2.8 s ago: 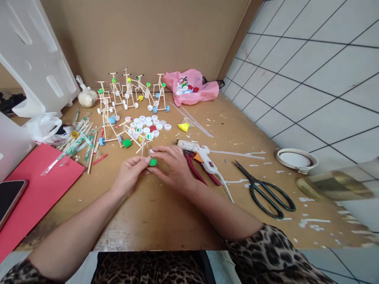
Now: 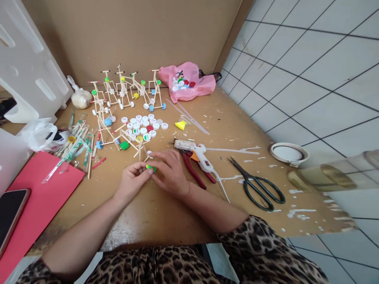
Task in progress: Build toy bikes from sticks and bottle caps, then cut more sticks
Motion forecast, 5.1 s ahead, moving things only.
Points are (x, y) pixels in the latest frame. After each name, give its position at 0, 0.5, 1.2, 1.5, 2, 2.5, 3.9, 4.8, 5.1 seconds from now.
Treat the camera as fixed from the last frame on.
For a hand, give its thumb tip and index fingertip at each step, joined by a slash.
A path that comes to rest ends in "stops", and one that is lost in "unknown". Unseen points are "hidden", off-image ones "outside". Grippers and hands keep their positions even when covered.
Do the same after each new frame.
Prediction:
left hand: (156, 169)/(152, 169) (157, 169)/(156, 174) (156, 170)/(154, 174) (155, 169)/(151, 173) (157, 168)/(154, 175) (151, 164)/(154, 174) (153, 165)/(157, 173) (157, 170)/(156, 174) (158, 171)/(156, 175)
right hand: (151, 168)/(145, 164) (147, 172)/(144, 162) (143, 173)/(145, 162) (147, 174)/(145, 162) (149, 175)/(146, 165) stops

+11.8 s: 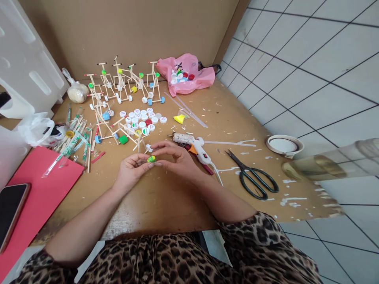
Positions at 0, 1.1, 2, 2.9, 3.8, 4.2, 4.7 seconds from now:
left hand: (157, 163)/(152, 160) (154, 161)/(151, 160) (150, 160)/(146, 153) (153, 162)/(149, 150) (151, 157)/(149, 152) (154, 162)/(150, 150) (153, 160)/(149, 150)

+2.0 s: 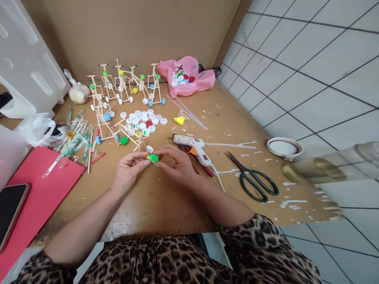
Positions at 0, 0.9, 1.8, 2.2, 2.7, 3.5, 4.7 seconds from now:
small green and yellow bike seat piece: (153, 158) (153, 158) (152, 162) (148, 162) (151, 162) (153, 162) (144, 150)
left hand: (151, 161)/(147, 154) (153, 163)/(149, 151) (151, 158)/(149, 153) (155, 163)/(150, 151) (153, 161)/(150, 152) (152, 159)/(151, 154) (141, 153)/(139, 147)
right hand: (154, 162)/(151, 155) (154, 160)/(152, 155) (152, 163)/(150, 159) (151, 164)/(149, 160) (151, 165)/(149, 159) (153, 164)/(150, 159) (144, 152)/(142, 148)

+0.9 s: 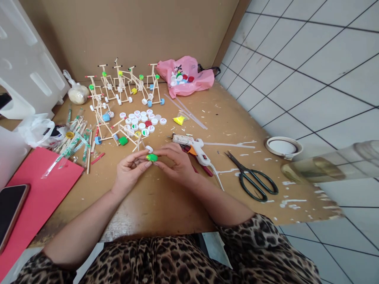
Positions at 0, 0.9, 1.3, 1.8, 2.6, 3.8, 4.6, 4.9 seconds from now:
small green and yellow bike seat piece: (152, 158) (151, 162) (147, 162) (150, 162) (152, 163) (143, 150) stops
left hand: (152, 163)/(148, 151) (150, 158)/(148, 153) (154, 163)/(149, 151) (152, 161)/(149, 152) (151, 159)/(150, 154) (140, 153)/(138, 147) (145, 156)/(142, 151) (144, 156)/(141, 145)
right hand: (153, 161)/(151, 155) (151, 164)/(149, 159) (150, 164)/(148, 160) (150, 165)/(149, 159) (152, 164)/(149, 159) (143, 152)/(140, 148) (146, 155)/(142, 154) (145, 155)/(143, 150)

